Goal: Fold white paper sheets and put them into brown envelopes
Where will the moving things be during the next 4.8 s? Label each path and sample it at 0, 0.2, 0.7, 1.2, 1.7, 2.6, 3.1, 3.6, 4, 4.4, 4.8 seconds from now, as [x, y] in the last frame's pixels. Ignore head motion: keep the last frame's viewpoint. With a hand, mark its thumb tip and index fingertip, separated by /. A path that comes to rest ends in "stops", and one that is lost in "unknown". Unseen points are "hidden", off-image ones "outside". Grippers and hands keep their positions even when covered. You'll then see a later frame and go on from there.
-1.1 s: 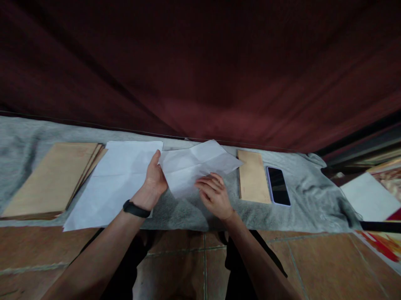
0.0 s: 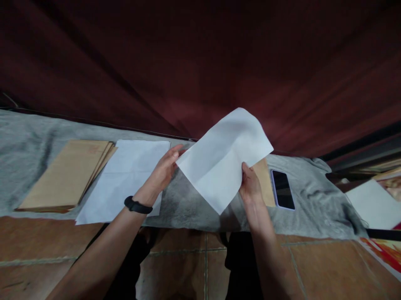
white paper sheet: [224, 158] [210, 170] [205, 182] stops
left hand: [181, 153]/[184, 146] [186, 167]/[189, 165] [188, 193]/[179, 197] [187, 181]/[178, 188] [211, 192]/[205, 174] [207, 169]/[209, 160] [202, 162]/[200, 151] [202, 179]/[202, 165] [200, 199]/[202, 183] [191, 195]/[190, 179] [210, 211]/[214, 195]
right hand: [243, 163]/[239, 159] [230, 169]/[229, 167] [226, 173]/[225, 171] [202, 187]/[204, 173] [210, 185]/[211, 173] [209, 167]/[209, 159] [213, 162]/[217, 154] [212, 171]/[217, 161] [211, 193]/[214, 179] [220, 196]/[225, 182] [213, 200]/[213, 186]

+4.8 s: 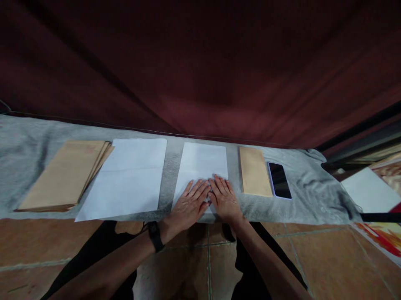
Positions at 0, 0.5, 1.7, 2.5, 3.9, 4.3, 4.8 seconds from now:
left hand: [208, 204]/[211, 189] [204, 204]/[205, 186] [189, 197]/[195, 199] [185, 177]/[181, 184] [184, 169]/[180, 177] [184, 168]/[181, 175] [184, 168]/[181, 173]
right hand: [211, 194]/[210, 181] [216, 193]/[217, 179] [233, 200]/[220, 189] [227, 182]/[225, 187] [225, 169]/[227, 173] [225, 168]/[230, 169] [210, 170]/[212, 161]

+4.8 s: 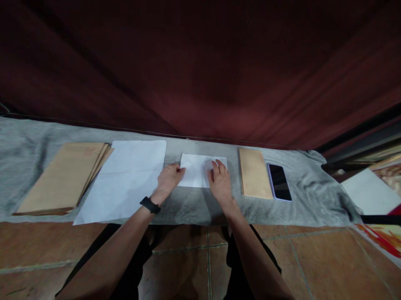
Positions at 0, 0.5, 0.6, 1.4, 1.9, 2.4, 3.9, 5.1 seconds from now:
white paper sheet: [202, 171] [203, 172] [202, 172] [203, 171] [203, 171] [203, 172] [201, 170] [205, 180]
left hand: [184, 169]/[181, 175] [183, 168]/[178, 165] [190, 167]/[187, 163] [195, 172]/[190, 160] [205, 172]/[208, 160] [196, 169]/[193, 158] [187, 168]/[183, 158] [193, 184]/[192, 176]
right hand: [210, 172]/[212, 163] [203, 176]/[205, 164] [203, 176]/[205, 165] [213, 172]/[216, 162] [205, 167]/[206, 159] [210, 169]/[215, 159] [214, 172]/[221, 161] [220, 171]/[224, 161]

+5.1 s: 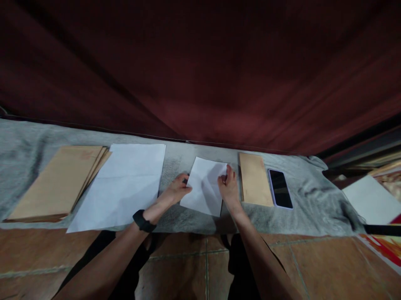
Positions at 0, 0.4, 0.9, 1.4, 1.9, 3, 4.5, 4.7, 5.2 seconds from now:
left hand: [192, 190]/[192, 182] [192, 193]/[191, 188] [208, 190]/[208, 177] [202, 187]/[197, 170] [216, 208]/[218, 192] [194, 178]/[192, 168] [190, 206]/[183, 200] [193, 191]/[190, 195] [189, 180]/[188, 184]
right hand: [220, 177]/[224, 166] [200, 189]/[200, 176] [210, 183]/[210, 171] [220, 179]/[223, 168] [219, 179]/[221, 168] [222, 176]/[222, 175] [217, 200]/[215, 202] [217, 190]/[216, 193] [217, 181]/[218, 185]

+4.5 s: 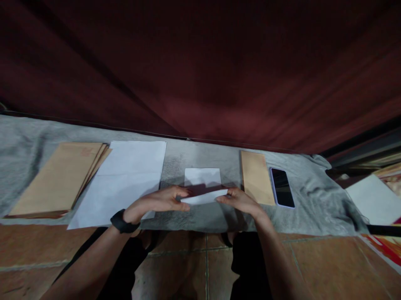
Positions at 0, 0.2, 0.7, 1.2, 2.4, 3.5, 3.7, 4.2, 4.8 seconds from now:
left hand: [190, 204]/[183, 198] [194, 189]/[190, 193] [189, 178]/[189, 182] [190, 176]/[188, 179] [189, 175]/[185, 173] [207, 189]/[198, 172] [202, 188]/[195, 171] [195, 187]/[190, 172] [195, 186]/[192, 171]
right hand: [217, 199]/[216, 201] [217, 188]/[217, 191] [218, 179]/[219, 183] [218, 177]/[221, 180] [200, 185]/[203, 171] [210, 183]/[213, 170] [213, 182]/[218, 169] stops

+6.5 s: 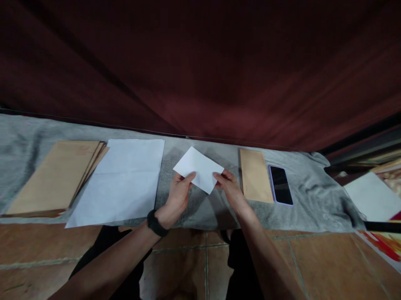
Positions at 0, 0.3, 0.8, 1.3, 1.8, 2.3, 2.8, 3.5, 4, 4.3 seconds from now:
white paper sheet: [199, 170] [206, 178] stops
left hand: [197, 171]/[192, 167] [191, 179]/[187, 167] [186, 181]/[187, 169] [210, 188]/[205, 171] [209, 190]/[202, 171] [200, 189]/[196, 172] [194, 188]/[196, 173] [197, 201]/[202, 184] [196, 200]/[192, 182] [196, 190]/[196, 174]
right hand: [214, 174]/[213, 171] [220, 176]/[218, 175] [206, 181]/[204, 171] [203, 189]/[200, 174] [205, 186]/[205, 172] [211, 184]/[213, 171] [199, 193]/[201, 179] [199, 196]/[202, 181] [211, 196]/[216, 181] [213, 189]/[216, 174]

